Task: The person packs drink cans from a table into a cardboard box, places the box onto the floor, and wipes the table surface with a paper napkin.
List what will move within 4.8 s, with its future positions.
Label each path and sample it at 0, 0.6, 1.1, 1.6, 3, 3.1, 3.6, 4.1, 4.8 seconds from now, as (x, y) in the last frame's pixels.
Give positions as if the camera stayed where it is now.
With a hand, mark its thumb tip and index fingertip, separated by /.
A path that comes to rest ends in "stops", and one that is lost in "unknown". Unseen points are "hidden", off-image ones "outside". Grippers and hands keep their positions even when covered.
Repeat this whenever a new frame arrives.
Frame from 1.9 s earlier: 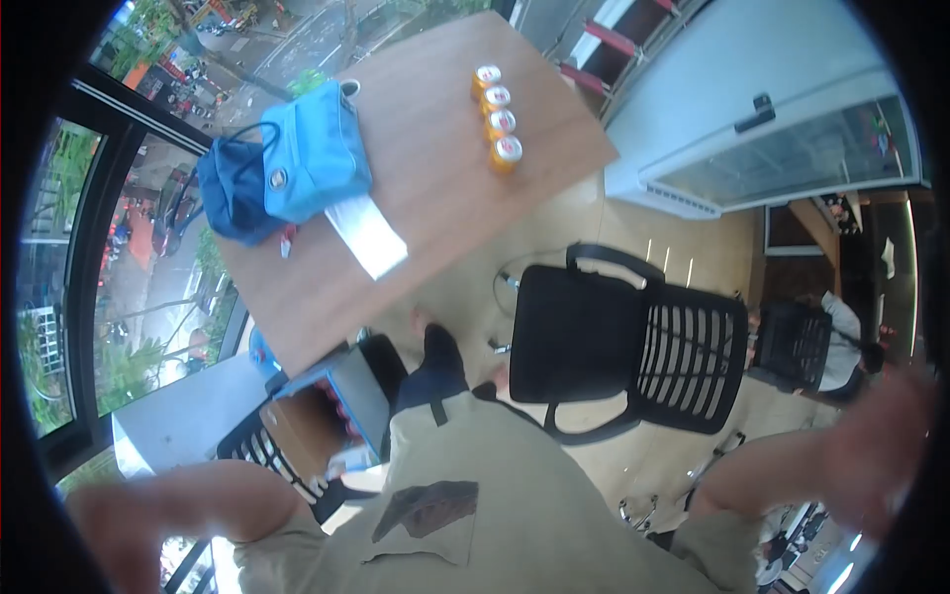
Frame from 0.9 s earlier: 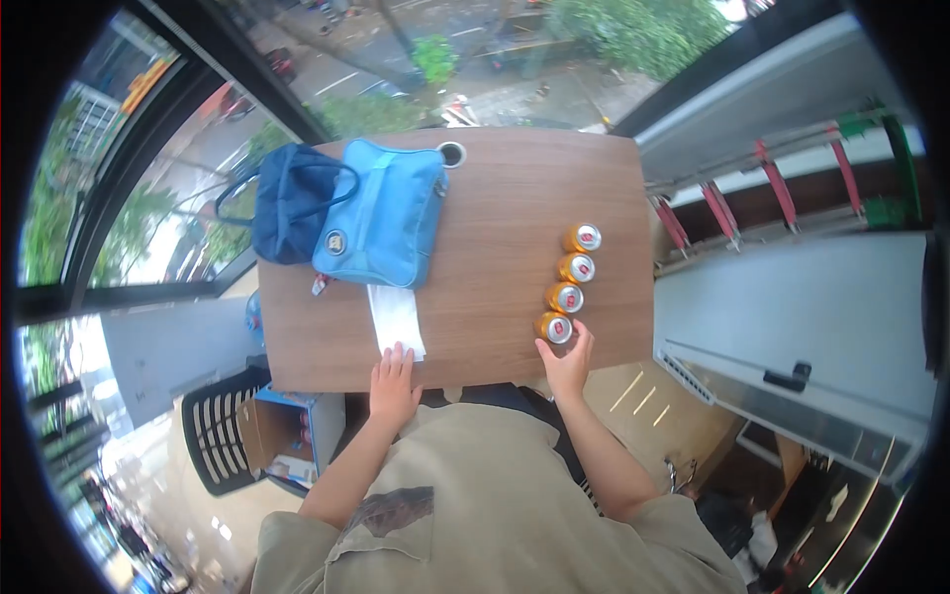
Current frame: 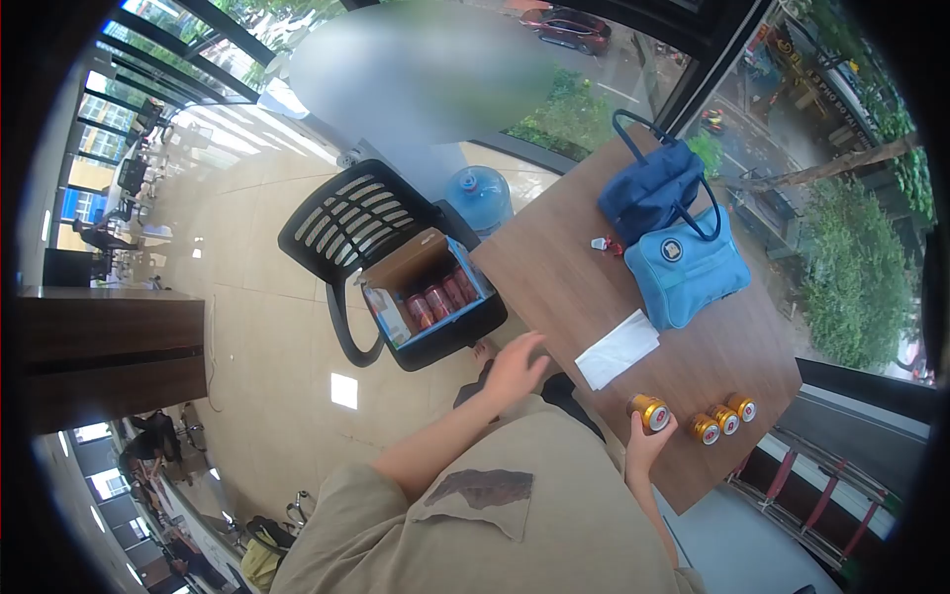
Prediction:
gold drink can: (649, 413) (505, 349) (416, 308) (414, 315) (435, 339) stops
gold drink can: (705, 429) (705, 429) (705, 429) (705, 429) (705, 429) (705, 429) (705, 429) (707, 421) (623, 416)
blue printed cardboard box: (423, 290) (433, 294) (432, 299) (434, 296) (433, 297) (429, 299) (436, 302) (437, 312) (459, 337)
left hand: (545, 362)/(541, 339) (397, 335)/(380, 307) (396, 339)/(379, 308) (400, 338)/(379, 308) (422, 363)/(410, 336) (417, 366)/(407, 340) (415, 364)/(407, 339) (418, 372)/(409, 347) (424, 387)/(413, 368)
right hand: (637, 415)/(665, 412) (491, 358)/(520, 332) (407, 320)/(430, 299) (415, 329)/(428, 314) (452, 351)/(453, 348) (461, 378)/(463, 377) (634, 462)/(635, 463) (694, 420)/(712, 427) (610, 424)/(630, 430)

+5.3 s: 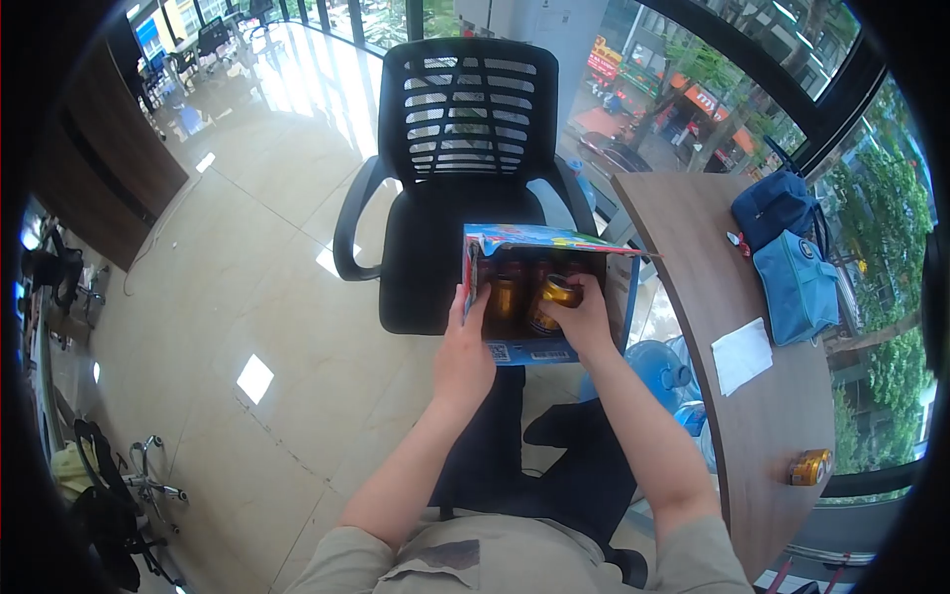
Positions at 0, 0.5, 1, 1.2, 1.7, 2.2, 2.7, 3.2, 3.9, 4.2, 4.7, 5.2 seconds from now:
gold drink can: (555, 303) (531, 301) (522, 304) (523, 304) (525, 302) (524, 307) (526, 307) (531, 306) stops
gold drink can: (805, 469) (805, 469) (805, 469) (805, 469) (805, 469) (805, 469) (805, 469) (805, 469) (805, 469) (805, 469) (811, 470) (741, 436)
right hand: (542, 305)/(567, 281) (521, 303)/(541, 270) (529, 317)/(542, 279) (532, 318)/(543, 285) (530, 318)/(542, 300) (527, 335)/(540, 318) (530, 342)/(537, 324) (532, 343)/(538, 324) (673, 419)/(678, 405) (807, 474)/(816, 479) (803, 463)/(816, 467) (729, 451)/(754, 423)

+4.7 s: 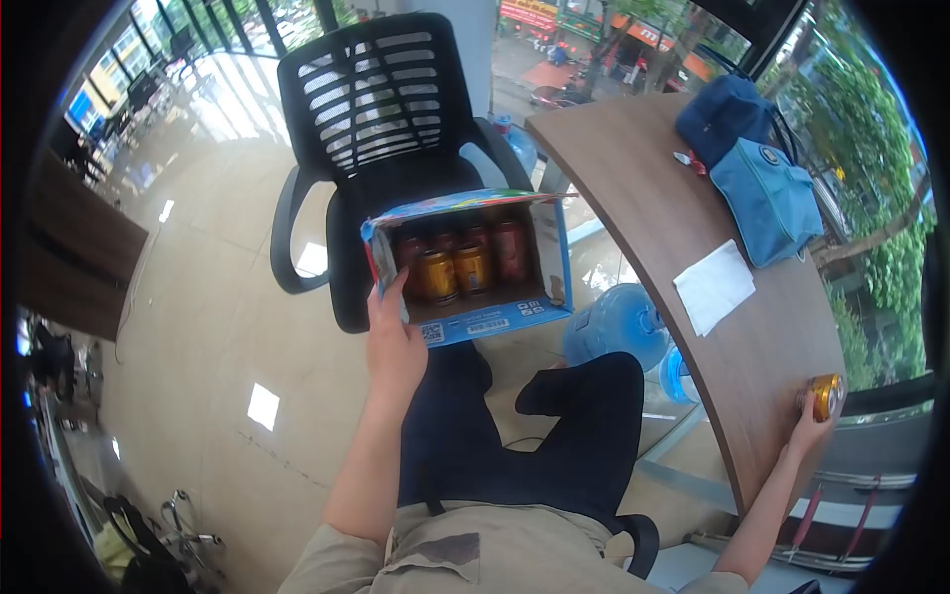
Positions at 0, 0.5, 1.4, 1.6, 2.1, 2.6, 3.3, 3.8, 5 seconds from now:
gold drink can: (822, 398) (726, 382) (498, 269) (496, 265) (483, 266) stops
gold drink can: (827, 387) (827, 387) (827, 387) (827, 387) (827, 387) (827, 387) (827, 387) (827, 387) (431, 261)
left hand: (401, 327)/(402, 270) (401, 330)/(403, 272) (406, 339)/(403, 279) (403, 337)/(399, 276) (400, 334)/(398, 274) (403, 333)/(402, 276) (400, 331)/(397, 277) (393, 327)/(396, 264) (403, 334)/(416, 316)
right hand: (812, 391)/(827, 393) (712, 402)/(741, 363) (491, 290)/(520, 252) (485, 284)/(517, 243) (470, 287)/(497, 237) (475, 288)/(502, 234) (562, 327)/(578, 295) (833, 392)/(842, 406) (432, 287)/(428, 234)

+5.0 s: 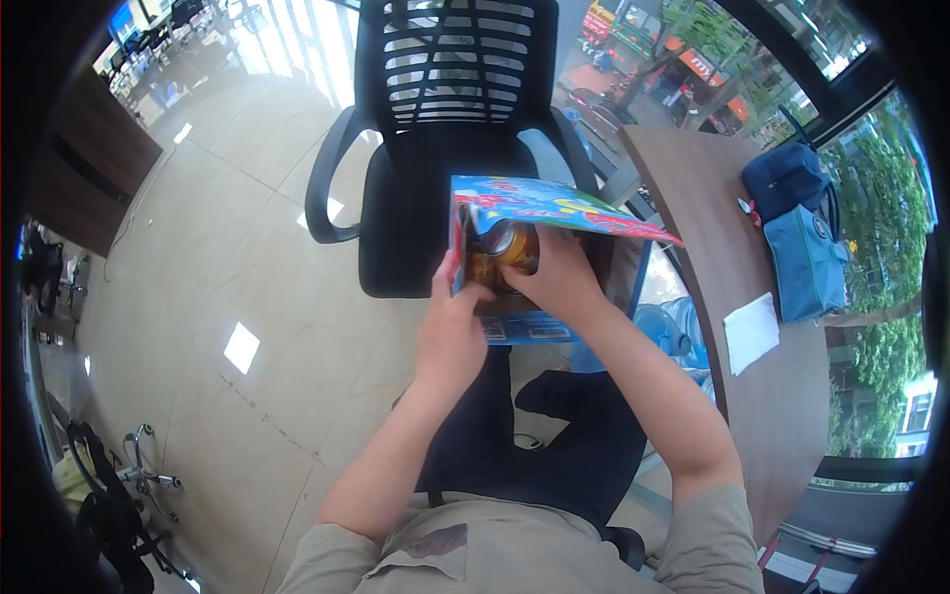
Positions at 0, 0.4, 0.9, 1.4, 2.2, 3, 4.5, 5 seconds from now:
gold drink can: (512, 245) (485, 221) (471, 223) (483, 211) stops
blue printed cardboard box: (549, 261) (541, 241) (544, 247) (546, 252) (545, 233) (538, 233) (519, 229) (529, 229)
left hand: (465, 316)/(485, 299) (463, 301)/(484, 278) (465, 298)/(487, 275) (468, 295)/(483, 250) (463, 245)/(441, 223) (453, 234)/(413, 215) (431, 222)/(397, 206) (423, 219)/(396, 202)
right hand: (508, 273)/(519, 216) (481, 244)/(493, 206) (483, 232)/(484, 201) (572, 271)/(587, 260) (625, 244)/(628, 248) (620, 250)/(620, 247) (606, 272)/(608, 255) (635, 275)/(632, 268)

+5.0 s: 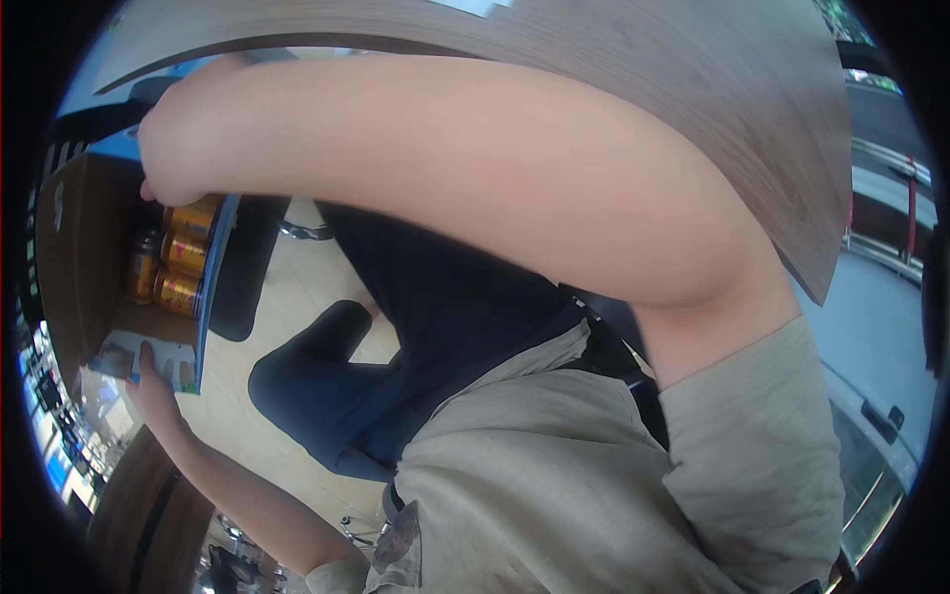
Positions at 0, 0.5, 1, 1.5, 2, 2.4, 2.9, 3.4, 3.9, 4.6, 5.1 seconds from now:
blue printed cardboard box: (137, 267) (156, 258) (150, 264) (148, 250) stops

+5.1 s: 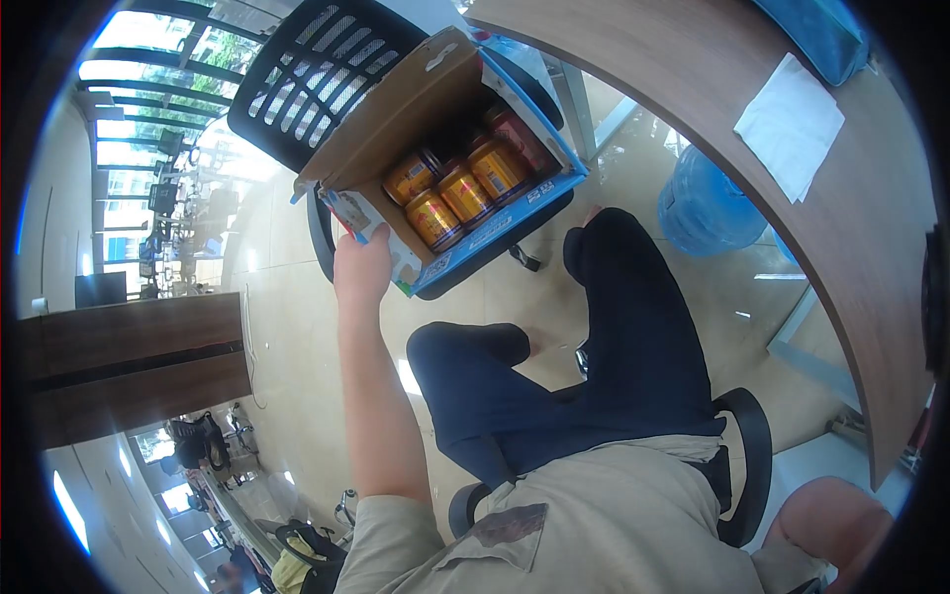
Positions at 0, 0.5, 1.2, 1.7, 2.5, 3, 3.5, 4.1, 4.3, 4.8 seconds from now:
blue printed cardboard box: (438, 163) (439, 165) (447, 173) (456, 195) (408, 141) (399, 121) (389, 102) (462, 187) (461, 197) (337, 239)
left hand: (380, 225)/(370, 235) (380, 225)/(371, 235) (380, 233)/(368, 245) (390, 259)/(376, 256) (386, 264)/(388, 250) unknown

